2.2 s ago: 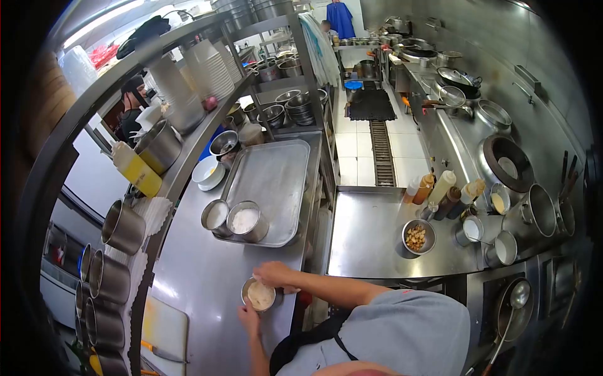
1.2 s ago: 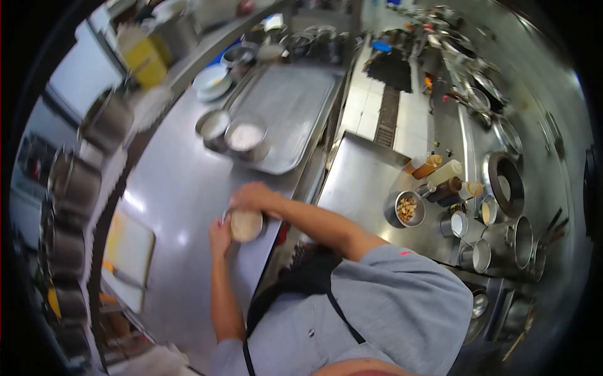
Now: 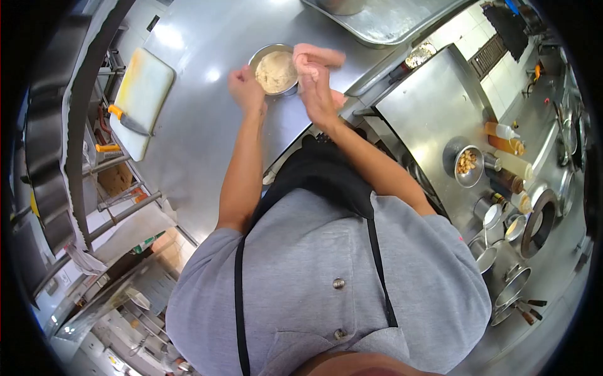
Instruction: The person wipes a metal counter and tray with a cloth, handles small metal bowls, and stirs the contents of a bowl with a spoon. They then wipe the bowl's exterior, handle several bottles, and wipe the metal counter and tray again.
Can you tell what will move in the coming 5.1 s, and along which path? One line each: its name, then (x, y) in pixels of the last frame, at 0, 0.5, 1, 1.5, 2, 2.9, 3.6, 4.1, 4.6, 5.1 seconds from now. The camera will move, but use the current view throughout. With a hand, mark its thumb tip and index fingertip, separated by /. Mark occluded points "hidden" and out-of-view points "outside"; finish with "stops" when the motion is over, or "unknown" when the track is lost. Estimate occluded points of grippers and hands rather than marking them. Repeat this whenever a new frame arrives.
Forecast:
metal tin of beige powder: (275, 70) (277, 78) (284, 69) (287, 65) (277, 83) outside outside outside stops
pink cloth: (318, 68) (314, 80) (314, 93) (319, 90) (345, 112) (396, 137) (423, 169) (419, 169) (424, 208) (407, 239)
left hand: (247, 63)/(249, 70) (267, 54)/(262, 58) (265, 84)/(270, 96) (262, 56)/(258, 65) (258, 89)/(257, 87) outside outside outside (500, 190)/(498, 184) (487, 205)/(484, 202)
right hand: (307, 68)/(306, 59) (282, 42)/(267, 46) (314, 46)/(304, 40) (313, 45)/(299, 38) (359, 82)/(349, 76) (403, 105)/(390, 112) (441, 150)/(431, 143) (435, 150)/(424, 150) (438, 202)/(432, 196) (420, 241)/(420, 231)

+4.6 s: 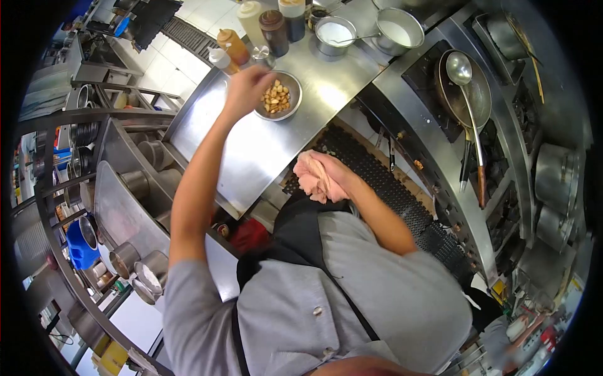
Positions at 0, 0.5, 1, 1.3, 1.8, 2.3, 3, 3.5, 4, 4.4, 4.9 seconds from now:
pink cloth: (318, 177) (364, 181) (317, 165) (247, 245) (275, 300) (215, 324) (230, 294) (229, 297) (241, 289) (238, 282) (232, 287)
metal tin of white powder with a spoon: (334, 36) (331, 47) (230, 207) (229, 301) (235, 321) (234, 319) (233, 318) (242, 313) (241, 314) (242, 309) (243, 304)
left hand: (269, 73)/(265, 73) (318, 50)/(316, 51) (226, 218)/(225, 222) (232, 307)/(231, 304) (271, 296)/(268, 298) (241, 317)/(245, 316) (238, 324)/(240, 323) (229, 318)/(228, 317) (242, 315)/(243, 320) (232, 307)/(227, 312) (230, 313)/(226, 310)
right hand: (312, 154)/(303, 169) (371, 156)/(356, 161) (298, 142)/(290, 154) (224, 247)/(232, 252) (259, 306)/(268, 305) (215, 325)/(212, 328) (222, 312)/(219, 305) (227, 315)/(222, 311) (227, 305)/(225, 296) (230, 302)/(224, 297) (226, 306)/(221, 301)

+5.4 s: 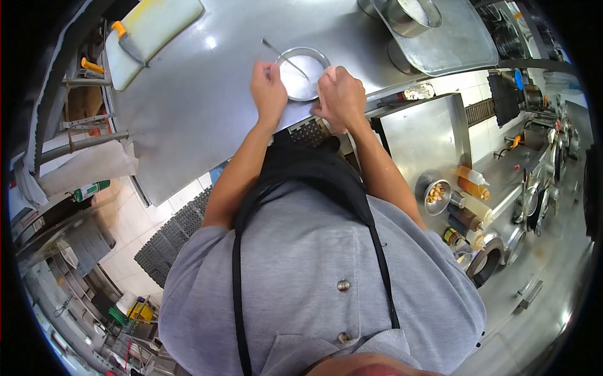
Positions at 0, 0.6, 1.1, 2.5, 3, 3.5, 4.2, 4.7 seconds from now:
pink cloth: (327, 105) (330, 82) (335, 128) (309, 79) (316, 76) (323, 55) (320, 73) (322, 86)
metal tin of white powder with a spoon: (302, 74) (298, 67) (301, 57) (295, 49) (289, 44) (290, 45) (294, 49) (295, 64)
left hand: (274, 61)/(275, 62) (285, 45)/(283, 44) (275, 51)/(271, 59) (279, 27)/(278, 27) (311, 90)/(297, 82) (283, 20)/(283, 19) (260, 50)/(262, 55) (295, 36)/(289, 40)
right hand: (324, 78)/(332, 77) (314, 53)/(321, 48) (338, 93)/(332, 95) (324, 38)/(315, 30) (331, 62)/(325, 54) (326, 14)/(313, 10) (334, 30)/(322, 25) (321, 38)/(308, 33)

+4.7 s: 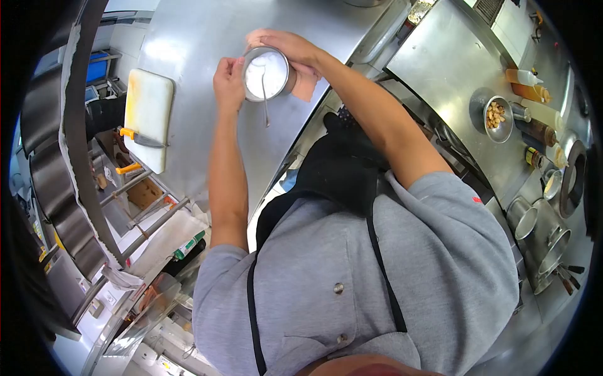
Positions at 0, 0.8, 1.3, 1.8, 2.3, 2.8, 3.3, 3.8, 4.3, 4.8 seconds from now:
pink cloth: (301, 78) (307, 105) (324, 72) (348, 112) (434, 113) (433, 107) (423, 106) (436, 110) (463, 142) (465, 187)
metal tin of white powder with a spoon: (267, 74) (267, 57) (279, 62) (344, 42) outside outside outside outside stops
left hand: (242, 56)/(242, 63) (262, 72)/(264, 77) (265, 79)/(266, 81) (320, 41)/(316, 43) unknown
right hand: (263, 41)/(251, 45) (314, 82)/(311, 71) (333, 50)/(323, 37) (344, 65)/(329, 77) (444, 82)/(431, 88) (442, 78)/(428, 81) (429, 77)/(418, 88) (446, 85)/(431, 87) (472, 130)/(464, 123) (481, 187)/(480, 176)

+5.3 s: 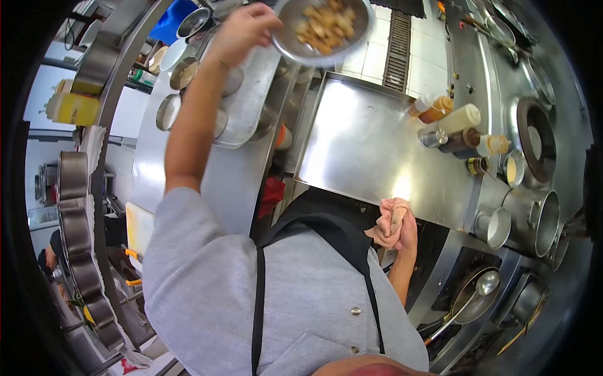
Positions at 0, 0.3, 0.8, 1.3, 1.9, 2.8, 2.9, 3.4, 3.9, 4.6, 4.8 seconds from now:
pink cloth: (391, 224) (375, 219) (377, 217) (415, 239) (462, 176) (388, 158) (421, 146) (386, 121) (376, 98) (360, 96) (376, 82)
metal bowl of fried pieces: (322, 26) (221, 20) (210, 41) stops
steel shaker: (432, 137) (432, 137) (432, 137) (432, 137) (442, 167) (400, 135) (390, 126) (378, 97) (353, 89) (363, 87) (366, 86)
left hand: (278, 21)/(279, 20) (198, 27)/(200, 25) (193, 22)/(190, 18) (432, 148)/(440, 125) (448, 178)/(456, 162) (401, 146)/(411, 121) (400, 135)/(407, 110) (370, 80)/(377, 73) (351, 83)/(348, 69) (348, 59)/(365, 76) (359, 83)/(361, 80)
right hand: (402, 204)/(393, 199) (386, 199)/(378, 194) (386, 201)/(379, 199) (424, 231)/(423, 225) (465, 186)/(473, 172) (425, 121)/(418, 124) (430, 124)/(423, 124) (402, 81)/(388, 87) (382, 75)/(390, 62) (357, 86)/(361, 74) (375, 72)/(382, 64)

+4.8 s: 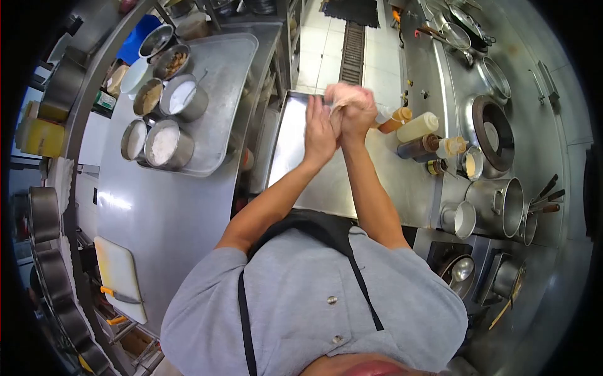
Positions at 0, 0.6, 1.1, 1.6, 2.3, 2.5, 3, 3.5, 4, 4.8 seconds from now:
pink cloth: (343, 103) (364, 117) (345, 129) (360, 135) (362, 103) (341, 114) (353, 162) (378, 205) (409, 239) (402, 272)
steel shaker: (335, 108) (342, 106) (333, 128) (334, 129) (334, 106) (325, 96) (216, 39) (200, 69) stops
left hand: (327, 106)/(327, 101) (359, 128)/(325, 81) (348, 149)/(332, 86) (351, 141)/(332, 82) (344, 108)/(333, 87) (340, 91)/(322, 81) (222, 29)/(205, 34) (221, 25)/(203, 19) (396, 233)/(411, 228) (445, 181)/(442, 163)
right hand: (342, 94)/(349, 86) (365, 86)/(362, 86) (336, 127)/(336, 103) (356, 92)/(345, 101) (379, 92)/(361, 81) (340, 98)/(332, 98) (360, 141)/(352, 140) (385, 187)/(378, 187) (425, 236)/(420, 230) (419, 271)/(405, 266)

